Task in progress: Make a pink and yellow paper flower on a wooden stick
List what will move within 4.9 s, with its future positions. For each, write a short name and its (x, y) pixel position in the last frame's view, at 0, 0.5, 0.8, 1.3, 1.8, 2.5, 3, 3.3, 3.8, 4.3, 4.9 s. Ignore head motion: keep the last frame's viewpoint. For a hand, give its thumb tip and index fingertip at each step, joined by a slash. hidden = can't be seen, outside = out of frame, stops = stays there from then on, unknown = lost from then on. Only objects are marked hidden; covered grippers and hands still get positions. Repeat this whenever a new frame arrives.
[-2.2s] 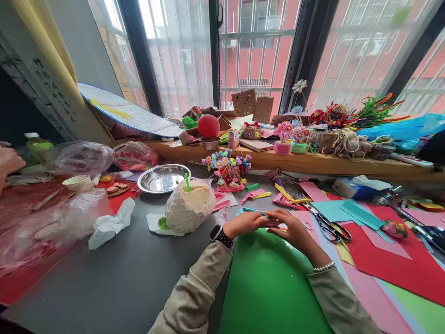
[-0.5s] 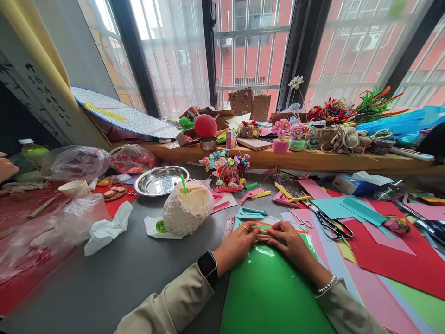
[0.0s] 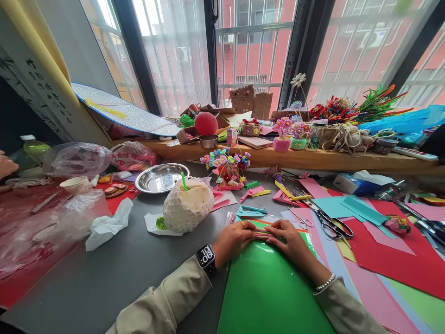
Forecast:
left hand: (255, 239)/(257, 240) (254, 241)/(259, 225) (255, 238)/(257, 232) (255, 238)/(255, 234) (253, 239)/(255, 234) (255, 238)/(255, 240) (253, 240)/(255, 237) (254, 238)/(254, 237) (253, 239)/(255, 233) (255, 240)/(260, 235) (255, 244)/(262, 240)
right hand: (266, 240)/(263, 230) (266, 238)/(267, 233) (266, 237)/(268, 234) (268, 238)/(267, 236) (270, 238)/(269, 237) (268, 241)/(266, 232) (269, 239)/(269, 239) stops

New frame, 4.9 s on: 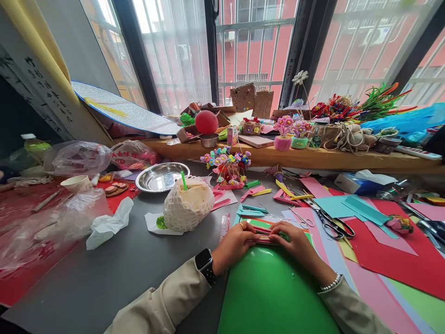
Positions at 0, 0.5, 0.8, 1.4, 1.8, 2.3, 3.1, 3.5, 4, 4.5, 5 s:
stack of folded pink and yellow paper petals: (264, 238) (268, 240) (268, 241) (266, 240) (262, 240) (262, 238) (263, 238) (263, 239) (262, 237) (271, 227) (266, 226)
left hand: (256, 243)/(263, 239) (258, 244)/(263, 242) (258, 244)/(263, 245) (256, 243)/(263, 244) (254, 241)/(261, 233) (258, 239)/(260, 235) (257, 239)/(259, 234) (258, 240)/(261, 236) (256, 235)/(263, 229) (273, 223)/(280, 220) (269, 222)/(273, 219)
right hand: (271, 235)/(271, 238) (273, 233)/(269, 232) (274, 235)/(269, 235) (270, 244)/(270, 237) (268, 244)/(271, 242) (269, 243)/(266, 238) (269, 241)/(263, 238) (268, 242)/(266, 242) (270, 239)/(267, 241) (272, 230)/(266, 235) (269, 230)/(260, 225)

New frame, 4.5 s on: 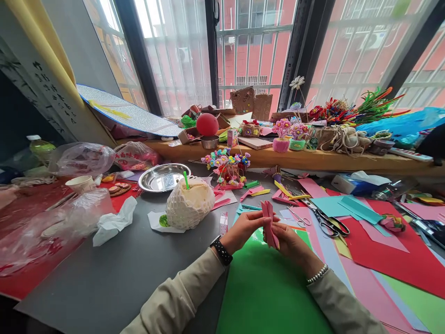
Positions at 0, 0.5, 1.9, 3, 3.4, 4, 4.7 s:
stack of folded pink and yellow paper petals: (269, 225) (265, 224) (264, 223) (257, 219) (250, 216) (255, 218) (256, 218)
left hand: (271, 220)/(278, 218) (267, 220)/(271, 218) (268, 220)/(269, 217) (262, 212)/(265, 215) (259, 210)/(257, 218) (268, 218)/(264, 222) (266, 216)/(267, 224)
right hand: (270, 228)/(264, 233) (267, 228)/(259, 223) (268, 227)/(262, 221) (272, 224)/(266, 221) (273, 223)/(268, 220) (269, 227)/(266, 226) (270, 227)/(263, 220)

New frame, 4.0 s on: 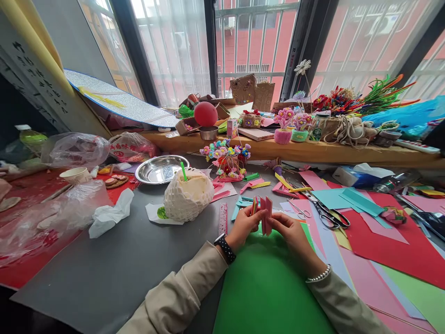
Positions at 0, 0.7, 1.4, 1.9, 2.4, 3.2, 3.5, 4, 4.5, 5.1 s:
stack of folded pink and yellow paper petals: (254, 210) (256, 209) (254, 210) (252, 209) (253, 209) (256, 210) (257, 211) (261, 230) (264, 229) (264, 228)
folded pink paper petal: (268, 216) (270, 214) (269, 217) (263, 218) (265, 215) (265, 220) (266, 220) (258, 230) (256, 226) (255, 226)
left hand: (269, 210)/(264, 214) (266, 208)/(266, 216) (267, 211)/(267, 213) (264, 208)/(264, 213) (265, 208)/(268, 210) (266, 207)/(268, 211) (266, 208)/(267, 206) (257, 228)/(265, 226) (255, 225)/(261, 219) (255, 224)/(259, 222)
right hand: (269, 219)/(266, 218) (270, 219)/(263, 212) (269, 220)/(261, 216) (265, 221)/(263, 219) (266, 218)/(267, 220) (263, 222)/(262, 219) (264, 222)/(261, 221) (273, 229)/(271, 234) (272, 230)/(269, 230) (272, 230)/(268, 227)

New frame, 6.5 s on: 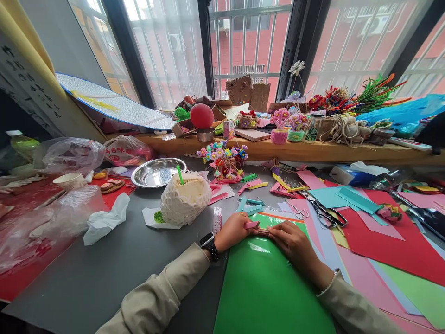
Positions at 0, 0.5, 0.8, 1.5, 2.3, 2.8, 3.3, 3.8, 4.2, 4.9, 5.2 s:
stack of folded pink and yellow paper petals: (260, 232) (255, 232) (257, 231) (250, 219) (253, 219) (256, 216) (259, 217) (261, 215) (259, 213) (251, 216) (249, 214)
folded pink paper petal: (252, 225) (253, 231) (251, 225) (272, 204) (273, 207) (274, 207) (280, 207) (276, 212) (272, 213) (273, 208) (260, 210)
left hand: (258, 230)/(255, 233) (256, 230)/(258, 237) (258, 227)/(256, 232) (259, 206)/(256, 215) (257, 201)/(266, 209) (259, 202)/(266, 211) (262, 204)/(269, 214) (263, 205)/(266, 218) (261, 205)/(264, 218) (255, 202)/(260, 208) (253, 201)/(255, 203)
right hand: (271, 235)/(266, 232) (266, 235)/(264, 236) (266, 233)/(265, 237) (274, 205)/(270, 204) (274, 208)/(271, 206) (274, 209)/(272, 207) (280, 207)/(274, 207) (275, 210)/(269, 210) (272, 213)/(265, 210) (272, 209)/(271, 207) (260, 214)/(261, 214)

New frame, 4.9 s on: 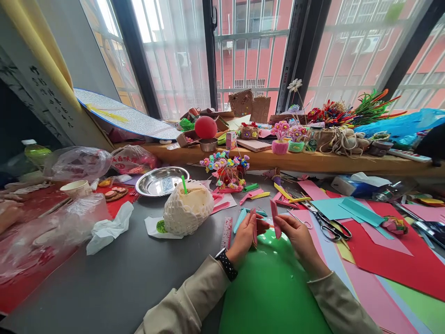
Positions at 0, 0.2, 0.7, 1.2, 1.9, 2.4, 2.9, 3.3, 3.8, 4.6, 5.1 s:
stack of folded pink and yellow paper petals: (254, 227) (251, 225) (250, 220) (247, 217) (257, 222) (272, 245) (269, 241) (269, 246) (270, 246) (267, 245) (263, 246)
folded pink paper petal: (275, 219) (263, 221) hidden hidden hidden hidden hidden hidden hidden hidden hidden
left hand: (257, 212)/(262, 219) (255, 212)/(258, 214) (254, 213)/(257, 214) (252, 214)/(254, 214) (261, 218)/(264, 225) (278, 245)/(274, 257) (263, 251)/(268, 238) (257, 250)/(270, 238) (259, 249)/(267, 239) (262, 247)/(267, 242) (257, 250)/(261, 245)
right hand: (275, 220)/(274, 218) (263, 225)/(264, 225) (256, 223)/(252, 225) (255, 223)/(251, 223) (269, 237)/(265, 227) (274, 245)/(268, 239) (278, 244)/(272, 239) (277, 247)/(273, 243) (276, 247)/(276, 244) (270, 246)/(271, 245) (272, 247)/(272, 247)

